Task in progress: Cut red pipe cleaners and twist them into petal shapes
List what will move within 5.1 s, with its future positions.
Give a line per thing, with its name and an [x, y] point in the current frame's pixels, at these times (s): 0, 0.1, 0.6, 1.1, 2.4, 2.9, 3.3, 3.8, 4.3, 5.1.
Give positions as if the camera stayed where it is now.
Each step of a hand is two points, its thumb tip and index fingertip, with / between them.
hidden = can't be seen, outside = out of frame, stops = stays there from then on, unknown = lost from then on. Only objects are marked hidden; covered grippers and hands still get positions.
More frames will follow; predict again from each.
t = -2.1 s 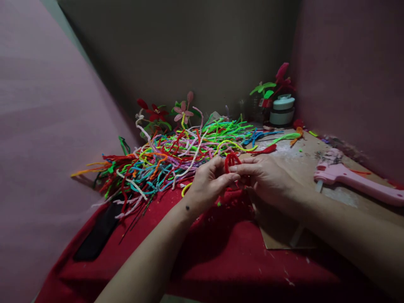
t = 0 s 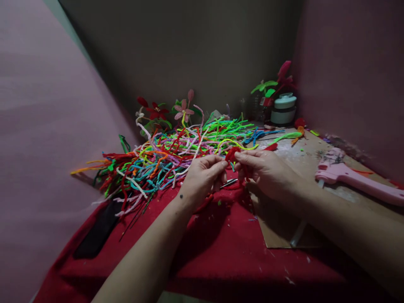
red pipe cleaner petal: [232, 155] [228, 151] [224, 150] [230, 156] [230, 148] [230, 150] [228, 152] stops
left hand: [226, 162]/[224, 168] [221, 159]/[220, 165] [218, 161]/[215, 164] [226, 165]/[222, 167] [215, 163]/[216, 158] [217, 155]/[220, 162] [216, 157]/[221, 162] [229, 166]/[228, 175] [226, 167]/[226, 177] [227, 168]/[230, 176]
right hand: [230, 157]/[233, 166] [228, 166]/[232, 169] [225, 167]/[230, 168] [228, 162]/[230, 162] [226, 163]/[230, 165] [224, 167]/[229, 170] [224, 170]/[229, 172] [229, 158]/[230, 160] [231, 163]/[230, 165] [227, 161]/[227, 171]

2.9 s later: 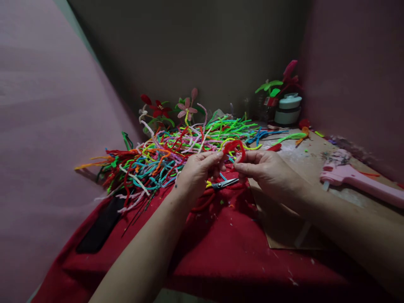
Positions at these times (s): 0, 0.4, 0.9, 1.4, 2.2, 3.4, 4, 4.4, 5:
red pipe cleaner petal: [234, 149] [232, 150] [233, 152] [234, 153] [234, 153] [234, 157] [234, 169] [235, 172] [233, 174]
left hand: [221, 153]/[223, 161] [220, 156]/[225, 161] [233, 165]/[232, 174] [230, 166]/[230, 176] [231, 167]/[233, 175] [235, 178]/[235, 181] [231, 164]/[230, 169] [233, 166]/[230, 174] [229, 169]/[225, 176]
right hand: [228, 166]/[233, 169] [228, 169]/[233, 171] [234, 157]/[235, 159] [234, 162]/[234, 163] [231, 160]/[230, 170] [230, 162]/[233, 169] [234, 170]/[231, 176] [237, 174]/[232, 174] [234, 174]/[232, 178]

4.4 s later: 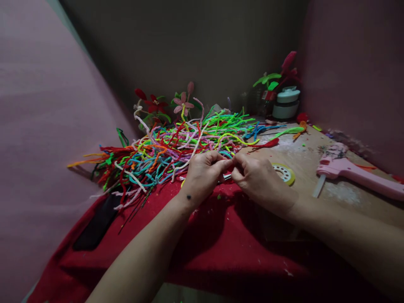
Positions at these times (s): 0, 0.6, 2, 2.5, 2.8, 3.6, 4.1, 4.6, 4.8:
red pipe cleaner petal: [232, 167] [230, 169] [225, 172] [227, 169] [230, 168] [237, 152] [238, 150] [241, 140] [235, 143]
left hand: [229, 161]/[226, 170] [226, 164]/[221, 171] [223, 168]/[220, 171] [229, 159]/[221, 169] [228, 157]/[223, 168] [227, 161]/[224, 169] [222, 152]/[217, 166] [241, 160]/[238, 166] [240, 162]/[236, 171]
right hand: [234, 168]/[228, 169] [231, 169]/[229, 173] [220, 180]/[228, 187] [221, 174]/[229, 183] [222, 173]/[230, 182] [226, 158]/[233, 166] [227, 154]/[234, 165] [229, 145]/[231, 147] [221, 148]/[225, 152]

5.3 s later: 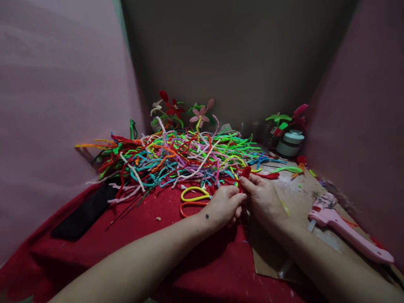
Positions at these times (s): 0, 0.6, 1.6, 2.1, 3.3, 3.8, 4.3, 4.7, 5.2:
red pipe cleaner petal: [245, 174] [242, 177] [237, 179] [237, 178] [235, 181] [236, 182] [237, 183] [237, 186] [236, 187]
left hand: [247, 195]/[238, 204] [235, 177]/[232, 188] [239, 184]/[239, 185] [241, 184]/[236, 188] [230, 191]/[235, 186] [234, 188]/[236, 180] [235, 181]/[235, 182] [237, 181]/[235, 183] [236, 182]/[235, 187]
right hand: [234, 177]/[237, 181] [240, 183]/[243, 186] [231, 188]/[233, 195] [237, 189]/[240, 202] [232, 191]/[234, 195] [233, 190]/[236, 196] [231, 193]/[235, 200] [231, 195]/[231, 199] [228, 193]/[233, 205]

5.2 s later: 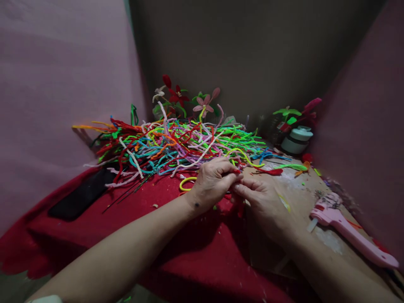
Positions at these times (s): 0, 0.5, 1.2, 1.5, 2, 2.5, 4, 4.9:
red pipe cleaner petal: [237, 179] [234, 181] [233, 181] [237, 178] [242, 173] [244, 173] [253, 170] [247, 174]
left hand: [237, 175]/[236, 180] [237, 172]/[235, 176] [234, 172]/[231, 178] [233, 164]/[230, 170] [237, 182]/[236, 178] [233, 182]/[232, 184] [244, 181]/[239, 185] [244, 179]/[241, 183]
right hand: [228, 185]/[232, 198] [227, 187]/[236, 202] [225, 187]/[234, 201] [229, 184]/[238, 197] [245, 165]/[238, 180] [236, 178]/[238, 183] [244, 169]/[245, 174] [248, 166]/[247, 180]

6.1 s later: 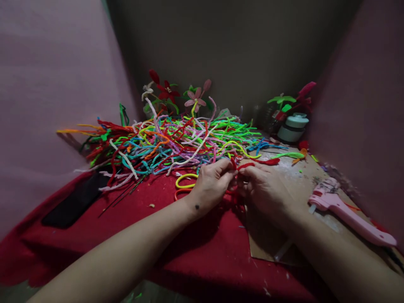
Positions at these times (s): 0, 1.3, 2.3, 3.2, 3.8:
right hand: [239, 174]/[241, 179] [237, 162]/[237, 161] [245, 156]/[249, 163] [242, 157]/[240, 167] [236, 164]/[236, 170]

